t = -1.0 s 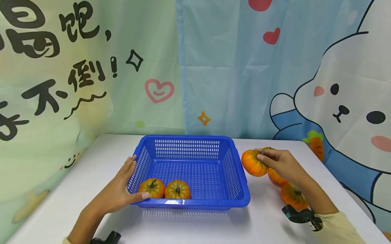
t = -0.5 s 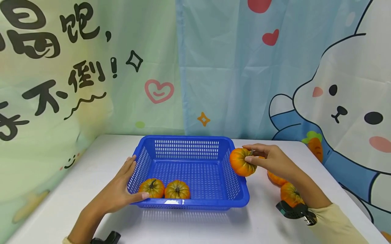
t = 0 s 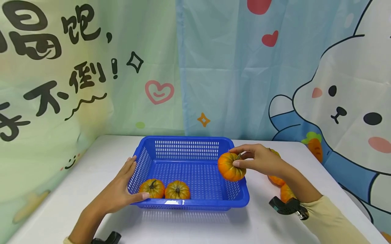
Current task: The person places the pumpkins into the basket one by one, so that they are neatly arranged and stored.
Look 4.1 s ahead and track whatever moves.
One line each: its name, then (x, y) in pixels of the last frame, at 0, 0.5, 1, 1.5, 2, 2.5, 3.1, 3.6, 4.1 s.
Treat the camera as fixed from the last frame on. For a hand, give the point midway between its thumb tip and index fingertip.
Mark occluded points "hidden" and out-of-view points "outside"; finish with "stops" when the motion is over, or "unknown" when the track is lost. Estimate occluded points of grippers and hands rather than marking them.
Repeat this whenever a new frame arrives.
small orange pumpkin: (232, 167) (219, 171) (208, 169) (203, 174) (202, 179) (202, 188) (203, 191) stops
right hand: (237, 157) (224, 160) (210, 159) (206, 165) (205, 171) (205, 180) (206, 185) (206, 181) (207, 168)

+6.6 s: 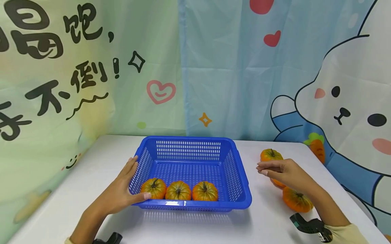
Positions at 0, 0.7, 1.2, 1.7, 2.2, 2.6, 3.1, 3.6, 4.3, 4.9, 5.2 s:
small orange pumpkin: (298, 199) (298, 199) (298, 199) (297, 198) (301, 199) (297, 198) (295, 194) (284, 185) (272, 171) (256, 161) (248, 157)
right hand: (265, 167) (299, 171) (305, 178) (300, 186) (302, 185) (301, 184) (299, 180) (290, 173) (278, 160) (262, 151) (254, 146)

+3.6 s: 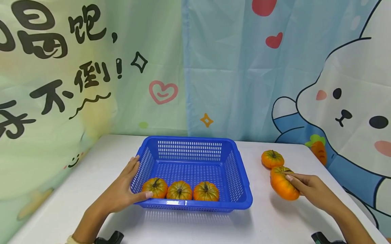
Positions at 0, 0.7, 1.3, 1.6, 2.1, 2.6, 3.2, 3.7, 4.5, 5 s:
small orange pumpkin: (285, 186) (273, 171) (257, 162) (249, 158) (235, 153) (225, 152) (217, 146) (202, 146) (180, 161) (170, 165)
right hand: (291, 175) (279, 161) (263, 152) (255, 147) (241, 142) (231, 140) (222, 135) (206, 137) (181, 152) (172, 157)

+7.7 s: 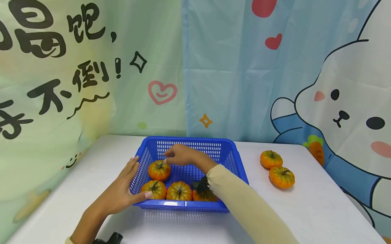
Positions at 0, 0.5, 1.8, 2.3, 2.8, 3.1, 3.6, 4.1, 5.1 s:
right hand: (172, 158) (176, 147) (218, 151) (238, 155) (255, 159) (267, 160) (288, 163) (294, 164) (286, 170)

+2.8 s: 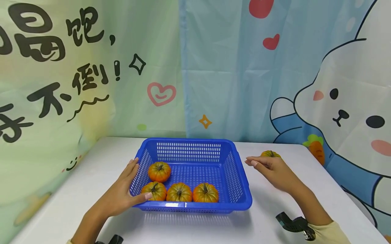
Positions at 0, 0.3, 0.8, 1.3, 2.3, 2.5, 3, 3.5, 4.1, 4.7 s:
small orange pumpkin: (282, 178) (282, 178) (282, 178) (282, 178) (281, 179) (280, 179) (279, 179) (278, 179) (273, 178) (268, 173)
right hand: (254, 160) (267, 160) (287, 162) (294, 164) (286, 170) (286, 170) (285, 170) (285, 169) (281, 167) (276, 163)

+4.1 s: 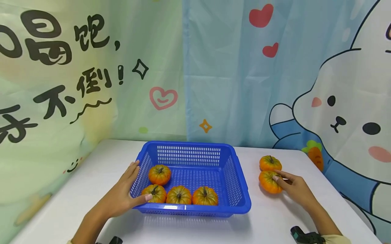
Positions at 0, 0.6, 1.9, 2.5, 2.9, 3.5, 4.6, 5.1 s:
small orange pumpkin: (271, 182) (266, 177) (238, 156) (214, 150) (202, 151) (190, 159) (185, 176) (182, 176)
right hand: (280, 172) (274, 168) (247, 147) (222, 141) (210, 142) (195, 151) (189, 169) (187, 167)

